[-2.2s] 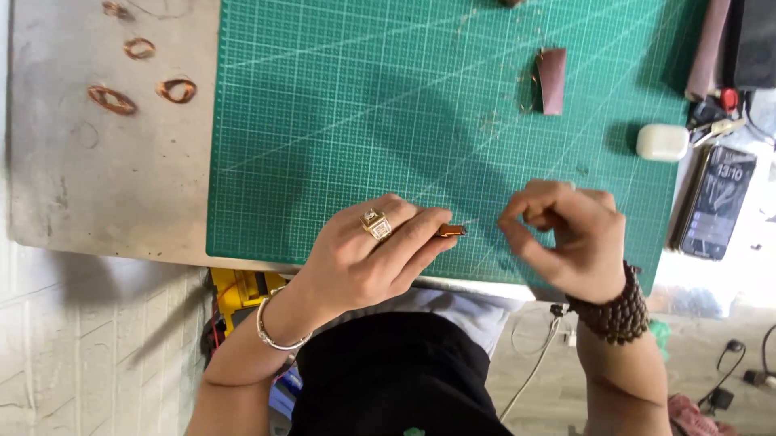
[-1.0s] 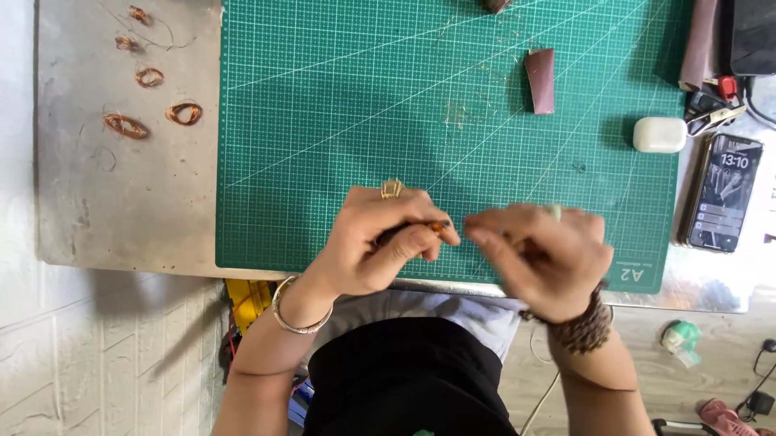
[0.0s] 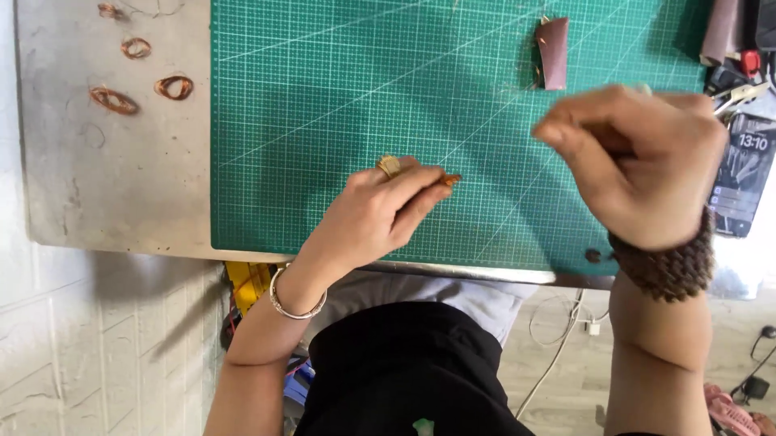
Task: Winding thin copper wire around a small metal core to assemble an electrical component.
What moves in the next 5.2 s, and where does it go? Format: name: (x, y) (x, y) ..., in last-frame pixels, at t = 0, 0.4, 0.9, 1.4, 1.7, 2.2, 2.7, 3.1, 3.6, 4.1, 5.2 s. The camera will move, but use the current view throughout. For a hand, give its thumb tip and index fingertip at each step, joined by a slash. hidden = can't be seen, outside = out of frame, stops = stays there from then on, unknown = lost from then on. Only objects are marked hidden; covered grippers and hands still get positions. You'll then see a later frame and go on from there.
small copper-wound metal core: (450, 180) (440, 190) (441, 196) (456, 212) (452, 213) (456, 212) (443, 219) (463, 224) (440, 215) (453, 238) (458, 220)
thin copper wire strand: (497, 154) (513, 153) (524, 147) (468, 210) (467, 210) (470, 216) (473, 222) (483, 188) (489, 222) (462, 242) (466, 246)
left hand: (445, 199)/(445, 184) (432, 202)/(434, 182) (440, 205)/(432, 187) (456, 218)/(441, 202) (452, 220)/(436, 202) (456, 219)/(434, 207) (449, 224)/(429, 207) (461, 232)/(441, 218) (442, 219)/(424, 200) (453, 245)/(430, 229) (453, 223)/(435, 212)
right hand: (545, 127)/(544, 130) (579, 114)/(580, 118) (601, 87)/(609, 96) (473, 213)/(471, 200) (467, 211)/(470, 203) (525, 195)/(519, 165) (501, 233)/(494, 223) (521, 156)/(514, 160) (555, 237)/(538, 222) (472, 254)/(468, 231) (479, 221)/(489, 230)

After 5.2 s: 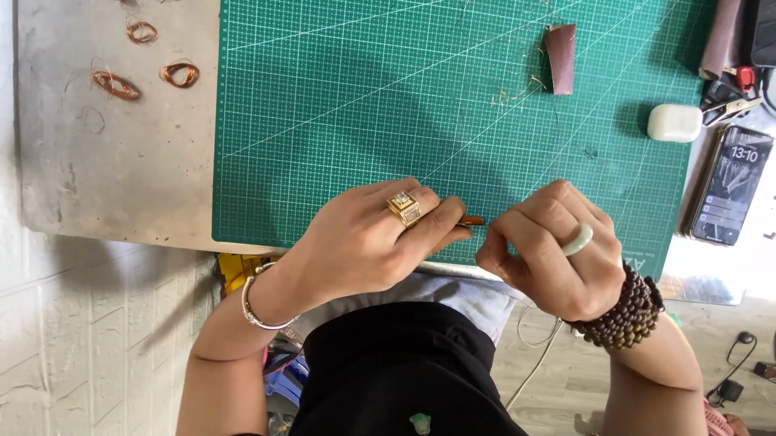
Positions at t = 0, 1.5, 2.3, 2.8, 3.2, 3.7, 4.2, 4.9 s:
small copper-wound metal core: (470, 220) (480, 208) (481, 223) (480, 218) (481, 216) (482, 217) (482, 212) (464, 201)
thin copper wire strand: (477, 246) (485, 246) (493, 248) (483, 231) (482, 229) (481, 231) (481, 226) (469, 235)
left hand: (465, 223)/(447, 211) (479, 214)/(457, 197) (482, 232)/(464, 207) (479, 225)/(465, 199) (478, 224)/(459, 203) (479, 223)/(462, 202) (481, 215)/(463, 195) (466, 202)/(445, 190)
right hand: (491, 221)/(499, 231) (494, 234)/(502, 236) (506, 225)/(517, 234) (485, 225)/(497, 228) (494, 219)/(497, 228) (504, 216)/(503, 224) (510, 209)/(500, 219) (544, 134)/(527, 110)

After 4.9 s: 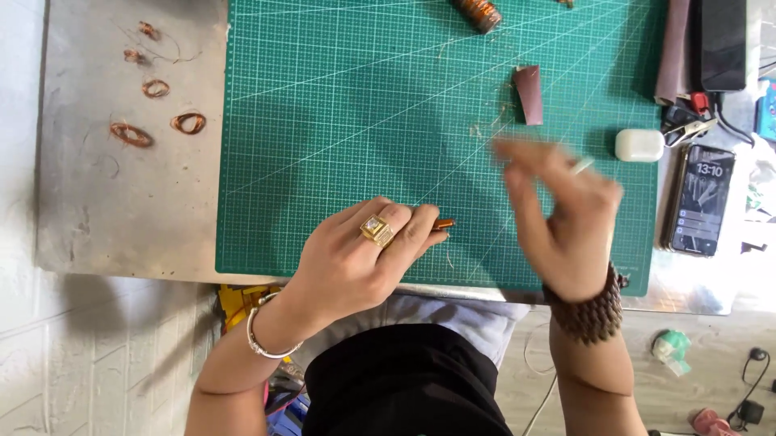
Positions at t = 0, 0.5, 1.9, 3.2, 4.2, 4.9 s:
small copper-wound metal core: (443, 224) (443, 232) (436, 245) (406, 210) (480, 189) (436, 361)
thin copper wire strand: (449, 254) (458, 217) (451, 262) (446, 217) hidden (448, 389)
left hand: (444, 225)/(425, 215) (444, 237)/(427, 225) (432, 251)/(419, 236) (406, 214)/(409, 198) (477, 188)/(461, 179) (433, 358)/(423, 346)
right hand: (508, 163)/(493, 143) (467, 206)/(455, 219) (462, 265)/(455, 267) (637, 151)/(649, 118) (547, 188)/(514, 156) (463, 400)/(462, 395)

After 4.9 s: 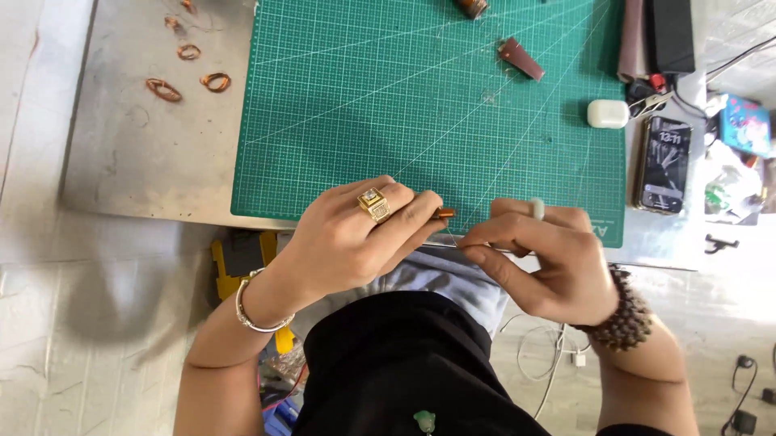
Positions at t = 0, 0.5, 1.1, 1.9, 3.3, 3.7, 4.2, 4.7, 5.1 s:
small copper-wound metal core: (444, 213) (474, 282) (479, 289) (463, 283) (404, 223) (403, 233) (375, 240) (325, 221) (255, 206)
thin copper wire strand: (453, 239) (476, 244) (493, 270) (497, 281) (410, 224) (424, 214) (440, 204) (438, 192) (417, 181)
left hand: (441, 214)/(432, 198) (474, 285)/(464, 263) (480, 296)/(468, 268) (466, 289)/(461, 263) (403, 224)/(409, 218) (404, 234)/(407, 225) (383, 243)/(384, 229) (340, 232)/(337, 215) (268, 221)/(258, 202)
right hand: (467, 249)/(466, 246) (493, 216)/(490, 216) (505, 259)/(497, 262) (520, 280)/(509, 279) (405, 221)/(410, 225) (438, 197)/(436, 204) (510, 175)/(506, 182) (552, 174)/(552, 180) (563, 171)/(562, 180)

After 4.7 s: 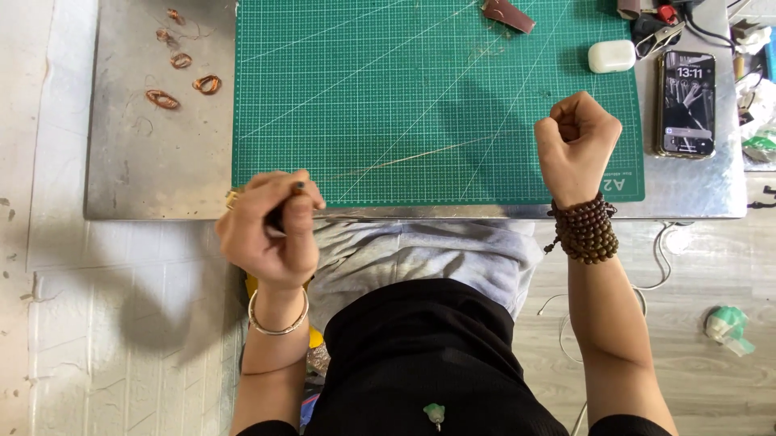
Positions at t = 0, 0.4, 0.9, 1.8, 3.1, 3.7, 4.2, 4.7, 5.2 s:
small copper-wound metal core: (296, 190) (212, 175) (219, 159) (403, 183) (430, 42) (427, 118) (401, 106) (394, 93) (390, 94)
thin copper wire strand: (418, 155) (392, 144) (407, 132) (422, 183) (443, 50) (438, 128) (426, 119) (430, 106) (417, 118)
left hand: (311, 200)/(308, 183) (224, 186)/(218, 172) (209, 171)/(217, 153) (403, 190)/(411, 171) (431, 51)/(443, 52) (418, 127)/(431, 123) (401, 109)/(405, 105) (393, 100)/(393, 98) (392, 97)/(389, 99)
right hand: (549, 125)/(548, 130) (561, 120)/(561, 130) (594, 113)/(595, 120) (433, 188)/(430, 181) (453, 59)/(451, 51) (447, 138)/(443, 130) (450, 122)/(443, 117) (458, 124)/(449, 122) (444, 143)/(439, 138)

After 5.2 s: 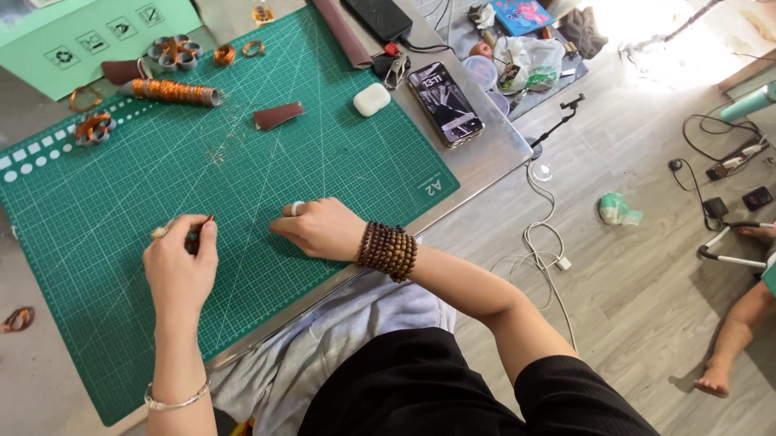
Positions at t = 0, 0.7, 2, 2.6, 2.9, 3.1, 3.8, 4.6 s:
small copper-wound metal core: (207, 220) (207, 223) (214, 221) (214, 221) (214, 221) (213, 221) (215, 221) (221, 256)
left hand: (210, 222)/(210, 223) (213, 224)/(212, 226) (216, 225)/(217, 227) (216, 225)/(215, 226) (215, 225)/(215, 226) (215, 225)/(216, 227) (216, 226)/(217, 227) (218, 260)/(227, 256)
right hand: (280, 232)/(276, 230) (335, 348)/(341, 341) (357, 286)/(341, 284) (294, 269)/(300, 272) (293, 271)/(299, 271) (294, 270)/(299, 272) (295, 269)/(298, 271) (268, 256)/(240, 225)

